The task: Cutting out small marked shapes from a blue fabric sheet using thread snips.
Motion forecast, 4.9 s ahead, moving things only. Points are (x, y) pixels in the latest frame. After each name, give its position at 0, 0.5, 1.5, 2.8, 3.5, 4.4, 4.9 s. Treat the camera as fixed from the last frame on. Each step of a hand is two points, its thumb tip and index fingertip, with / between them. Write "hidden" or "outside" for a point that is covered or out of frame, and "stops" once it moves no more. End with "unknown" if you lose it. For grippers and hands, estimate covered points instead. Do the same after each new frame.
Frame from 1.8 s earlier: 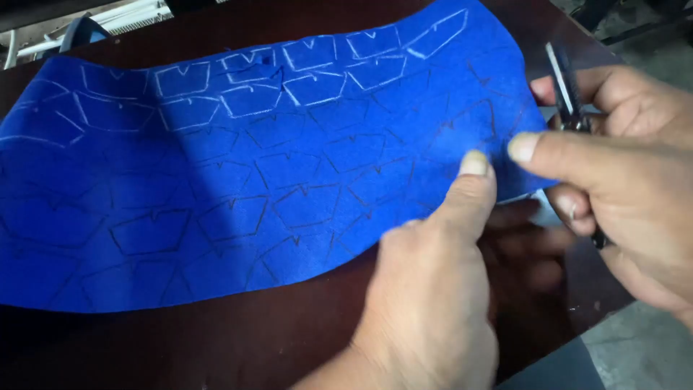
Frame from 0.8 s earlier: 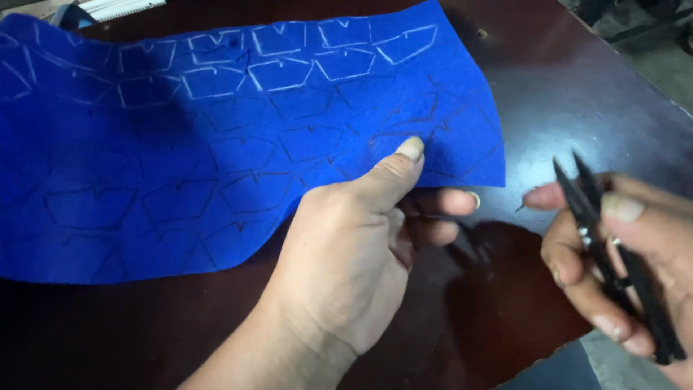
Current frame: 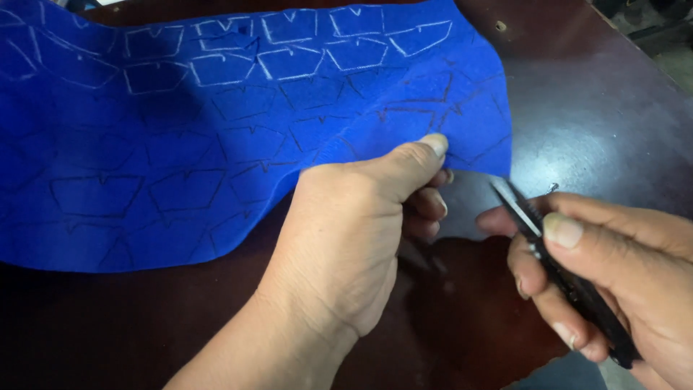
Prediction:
blue marked fabric sheet: (227, 130) (225, 135) (226, 135) (218, 136) stops
black thread snips: (563, 271) (577, 252) (549, 292) (554, 287) (562, 270) (567, 288) (565, 266)
left hand: (441, 137)/(449, 181) (440, 143)/(458, 151) (439, 147)/(458, 168) (444, 145)/(468, 179) (451, 146)/(465, 193) (419, 137)/(448, 166) (414, 131)/(440, 169)
right hand: (553, 222)/(482, 220) (574, 197)/(501, 193) (524, 246)/(467, 246) (533, 235)/(469, 240) (555, 223)/(483, 217) (559, 243)/(487, 238) (558, 213)/(489, 215)

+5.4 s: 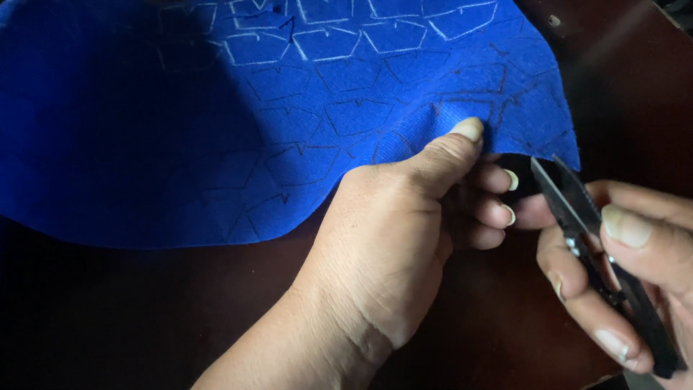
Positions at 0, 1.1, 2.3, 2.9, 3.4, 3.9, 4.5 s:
black thread snips: (602, 265) (554, 250) (585, 225) (547, 258) (544, 258) (544, 252) (544, 251)
left hand: (476, 125)/(504, 169) (487, 119)/(512, 239) (449, 92)/(490, 204) (468, 120)/(490, 181) (463, 138)/(499, 188) (466, 137)/(497, 190) (466, 143)/(504, 186)
right hand: (608, 215)/(517, 214) (552, 197)/(524, 251) (584, 160)/(590, 223) (566, 201)/(520, 231) (546, 203)/(504, 208) (551, 198)/(508, 196) (557, 199)/(514, 207)

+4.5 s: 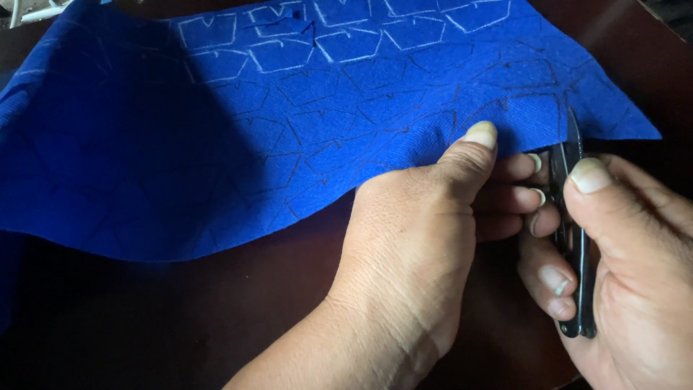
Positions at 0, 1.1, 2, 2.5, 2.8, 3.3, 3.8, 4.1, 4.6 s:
blue marked fabric sheet: (279, 125) (275, 124) (280, 124) (270, 128) (264, 127) (269, 128) stops
left hand: (490, 128)/(530, 165) (488, 127)/(528, 169) (488, 127)/(533, 169) (494, 119)/(532, 158) (492, 126)/(536, 170) (502, 126)/(536, 183) (505, 129)/(535, 181) (497, 126)/(533, 178) (496, 127)/(536, 174)
right hand: (581, 174)/(537, 186) (574, 172)/(530, 188) (575, 171)/(552, 197) (578, 157)/(527, 169) (577, 163)/(523, 175) (577, 163)/(531, 177) (582, 157)/(546, 171) (578, 158)/(540, 174) (583, 156)/(545, 167)

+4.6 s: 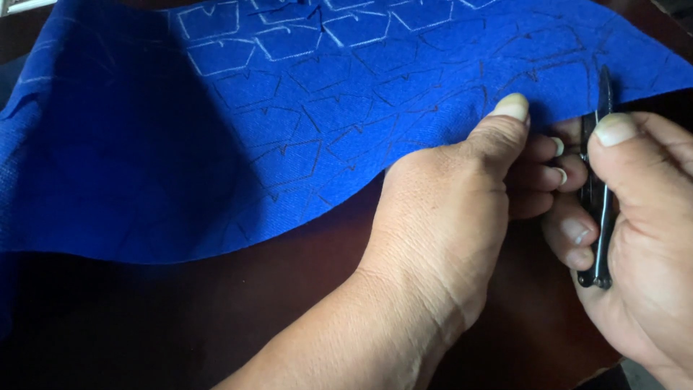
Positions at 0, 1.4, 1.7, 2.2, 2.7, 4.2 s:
black thread snips: (598, 182) (595, 183) (594, 177) (592, 176) (595, 171) (588, 169)
left hand: (519, 101)/(562, 145) (523, 101)/(561, 149) (521, 99)/(560, 147) (524, 102)/(563, 160) (527, 94)/(560, 168) (539, 98)/(568, 173)
right hand: (604, 125)/(564, 140) (595, 128)/(571, 151) (594, 118)/(581, 159) (590, 117)/(584, 156) (591, 114)/(576, 154) (584, 105)/(578, 152)

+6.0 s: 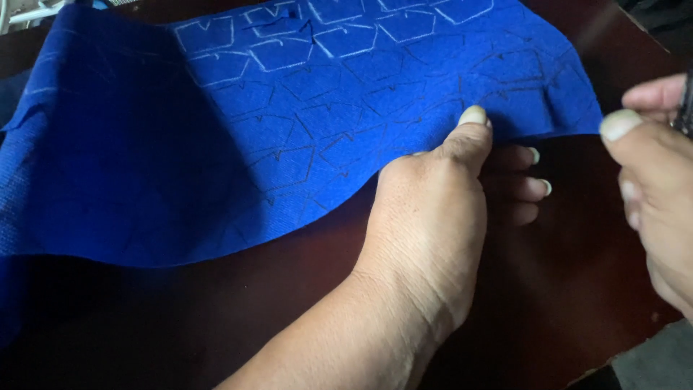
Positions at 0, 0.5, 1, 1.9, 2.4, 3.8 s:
blue marked fabric sheet: (281, 126) (287, 126) (284, 127) (278, 128) (263, 121) (278, 121)
black thread snips: (686, 106) (644, 119) (650, 115) (661, 108) (619, 164) (535, 102)
left hand: (477, 114)/(515, 127) (580, 153)/(589, 164) (560, 132)/(554, 95) (449, 157)/(449, 166) (464, 110)/(448, 106) outside
right hand: (621, 115)/(628, 104) (595, 105)/(611, 79) unknown

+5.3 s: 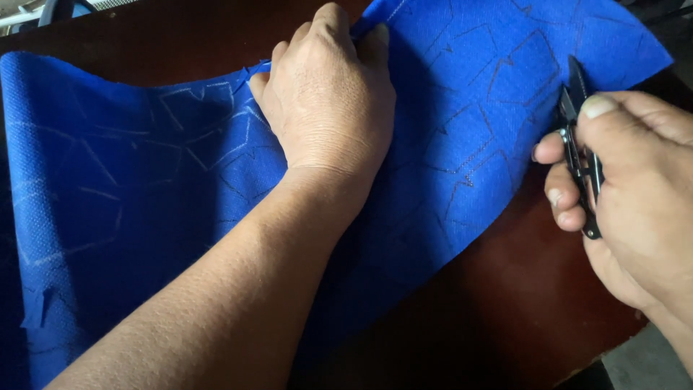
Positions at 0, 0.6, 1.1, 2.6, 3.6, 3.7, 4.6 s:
blue marked fabric sheet: (292, 182) (294, 181) (296, 181) (311, 183) (306, 179) stops
black thread snips: (581, 149) (574, 131) (566, 128) (562, 124) (559, 130) (559, 131) (559, 122)
left hand: (376, 35)/(353, 46) (375, 37)/(352, 43) (377, 38)/(353, 50) (378, 38)/(355, 59) stops
right hand: (592, 100)/(565, 121) (580, 75)/(568, 102) (576, 76)/(557, 107) (576, 73)/(557, 109) (565, 79)/(549, 109) (565, 79)/(549, 108) (563, 70)/(550, 99)

